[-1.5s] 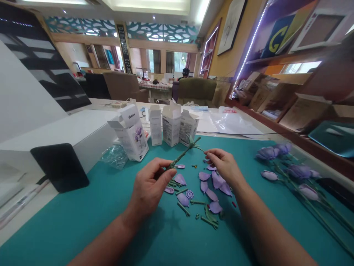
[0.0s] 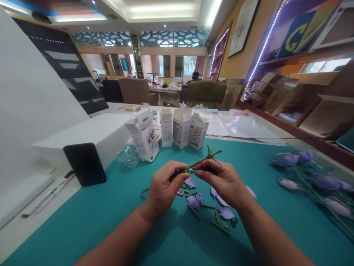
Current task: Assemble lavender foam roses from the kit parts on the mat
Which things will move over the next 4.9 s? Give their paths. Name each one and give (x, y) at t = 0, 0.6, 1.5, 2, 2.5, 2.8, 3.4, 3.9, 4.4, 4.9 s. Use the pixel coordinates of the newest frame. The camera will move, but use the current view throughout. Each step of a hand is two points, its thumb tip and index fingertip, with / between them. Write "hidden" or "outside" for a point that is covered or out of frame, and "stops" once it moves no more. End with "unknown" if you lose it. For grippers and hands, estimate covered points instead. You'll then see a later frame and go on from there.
long green flower stem: (188, 168) (187, 170) (180, 165) (185, 169) (185, 168) (186, 168) (174, 165) (169, 164) (170, 164) (172, 166)
broad lavender petal: (193, 202) (193, 202) (193, 202) (193, 202) (193, 202) (193, 202) (193, 202) (196, 203) (200, 204) (200, 205)
short green stem rod: (193, 211) (193, 211) (193, 211) (193, 211) (193, 211) (193, 211) (193, 211) (198, 213) (203, 215) (203, 216)
left hand: (187, 173)/(189, 171) (187, 175)/(190, 173) (185, 171)/(185, 164) (188, 175)/(189, 170) (187, 173)/(187, 170) (188, 173)/(189, 170) (178, 169)/(176, 173) (171, 167)/(170, 168) (172, 167)/(172, 169) (175, 169)/(173, 172)
right hand: (195, 171)/(192, 172) (195, 173)/(192, 175) (191, 173)/(190, 164) (190, 172)/(191, 171) (190, 172)/(191, 173) (190, 172)/(192, 173) (194, 171)/(191, 172) (161, 200)/(156, 187) (197, 184)/(193, 173) (230, 177)/(224, 171)

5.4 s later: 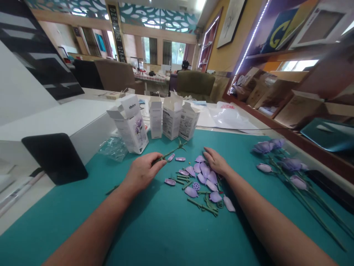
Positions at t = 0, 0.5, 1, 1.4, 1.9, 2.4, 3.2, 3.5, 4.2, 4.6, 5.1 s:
long green flower stem: (163, 157) (161, 156) (165, 158) (166, 160) (170, 162) (177, 169) (180, 171) (179, 171) (171, 168) (168, 168) (171, 170)
short green stem rod: (194, 203) (194, 203) (194, 203) (194, 203) (187, 200) hidden hidden hidden (189, 200) stops
left hand: (166, 160)/(164, 164) (165, 159)/(163, 164) (168, 162)/(166, 167) (170, 163)/(167, 167) (174, 166)/(171, 170) (178, 172)/(176, 177) (181, 174)/(175, 183) (181, 174)/(175, 183) (174, 172)/(170, 176) (172, 172)/(166, 177) (175, 174)/(171, 180)
right hand: (205, 153)/(203, 149) (168, 165)/(165, 159) (165, 193)/(158, 184) (210, 217)/(207, 172) (195, 197)/(198, 168) (178, 175)/(179, 175) (183, 174)/(184, 178) (184, 173)/(184, 177) (203, 164)/(200, 167) (216, 159)/(212, 161) (199, 170)/(196, 171)

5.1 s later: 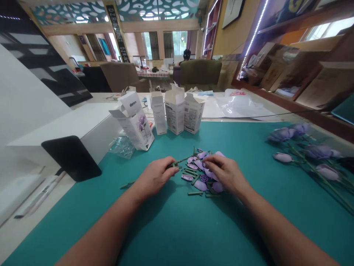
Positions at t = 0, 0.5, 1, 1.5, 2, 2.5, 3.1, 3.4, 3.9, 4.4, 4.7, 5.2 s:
long green flower stem: (175, 164) (184, 171) (178, 167) (176, 164) (177, 165) (172, 160) (174, 162) (174, 162) (178, 166) (184, 170) stops
left hand: (179, 168)/(176, 174) (189, 175)/(180, 181) (184, 169)/(176, 177) (180, 166)/(174, 173) (183, 168)/(175, 176) (177, 164)/(172, 171) (179, 165)/(173, 172) (180, 166)/(173, 173) (182, 169)/(176, 176) (188, 173)/(185, 178) stops
right hand: (204, 163)/(201, 165) (188, 174)/(190, 177) (222, 151)/(221, 154) (219, 158)/(215, 159) (200, 171)/(196, 172) (212, 169)/(209, 173) (215, 183)/(213, 186) (215, 182)/(213, 186) (196, 172)/(197, 167) (194, 170)/(195, 168) (193, 170)/(194, 171) (192, 171)/(194, 174)

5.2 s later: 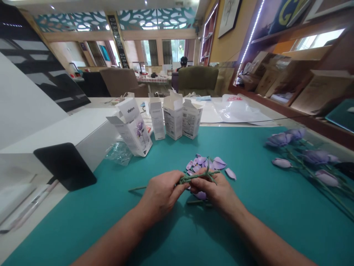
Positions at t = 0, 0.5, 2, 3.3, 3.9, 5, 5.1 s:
long green flower stem: (183, 180) (184, 179) (174, 172) (175, 173) (172, 171) stops
left hand: (186, 183)/(184, 187) (187, 181)/(185, 187) (179, 175)/(176, 178) (177, 176)/(173, 181) (176, 174)/(171, 179) stops
right hand: (191, 180)/(193, 182) (191, 179)/(192, 179) (227, 166)/(220, 163) (228, 158)/(222, 154) (215, 158)/(209, 154) (213, 154)/(209, 154) (211, 156)/(210, 158)

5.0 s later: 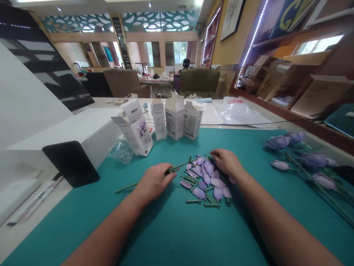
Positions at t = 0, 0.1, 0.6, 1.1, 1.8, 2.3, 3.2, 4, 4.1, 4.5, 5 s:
long green flower stem: (171, 170) (171, 170) (171, 168) (169, 166) (171, 165) (171, 166) (172, 166) (168, 161) stops
curved green leaf: hidden hidden (210, 146) (194, 157) (178, 168) (179, 169) (180, 168) (177, 162) (175, 161) (172, 157) (173, 156)
left hand: (175, 174)/(171, 178) (174, 173)/(172, 177) (173, 172)/(173, 172) (171, 171)/(171, 164) (172, 170)/(175, 162) (172, 172)/(175, 162) (175, 169)/(176, 161) (170, 164)/(171, 161) (168, 162)/(170, 160) (167, 161)/(166, 161) (168, 161)/(168, 163)
right hand: (213, 155)/(208, 156) (211, 157)/(209, 159) (213, 147)/(212, 146) (196, 158)/(196, 161) (184, 170)/(184, 174) (184, 170)/(186, 176) (185, 169)/(187, 175) (202, 152)/(201, 156) (214, 146)/(212, 148) (225, 160)/(220, 163) (215, 194)/(211, 194)

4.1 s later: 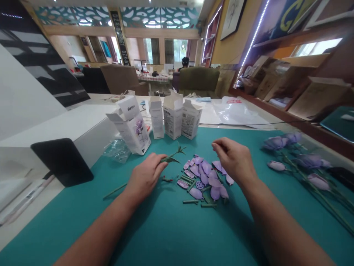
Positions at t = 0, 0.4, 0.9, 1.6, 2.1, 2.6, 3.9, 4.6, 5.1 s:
long green flower stem: (163, 160) (162, 158) (163, 159) (163, 168) (165, 164) (162, 162) (164, 164) (165, 164) (167, 165)
curved green leaf: (173, 160) (170, 157) (170, 155) (170, 159) (170, 156) (169, 152) (172, 153) stops
curved green leaf: (207, 197) (207, 197) hidden hidden (193, 172) (173, 171) (174, 163) stops
left hand: (166, 162)/(168, 159) (164, 160)/(163, 161) (165, 160)/(166, 162) (167, 161)/(162, 173) (166, 162)/(165, 172) (166, 165)/(168, 166) (170, 167)/(166, 171) (171, 168)/(165, 170) (171, 168)/(164, 173)
right hand: (213, 146)/(211, 148) (223, 160)/(218, 162) (212, 194)/(209, 194) (205, 194)/(203, 196) (193, 175)/(191, 170) (180, 169)/(178, 169) (183, 166)/(179, 167) (183, 167)/(180, 171) (184, 166)/(181, 171)

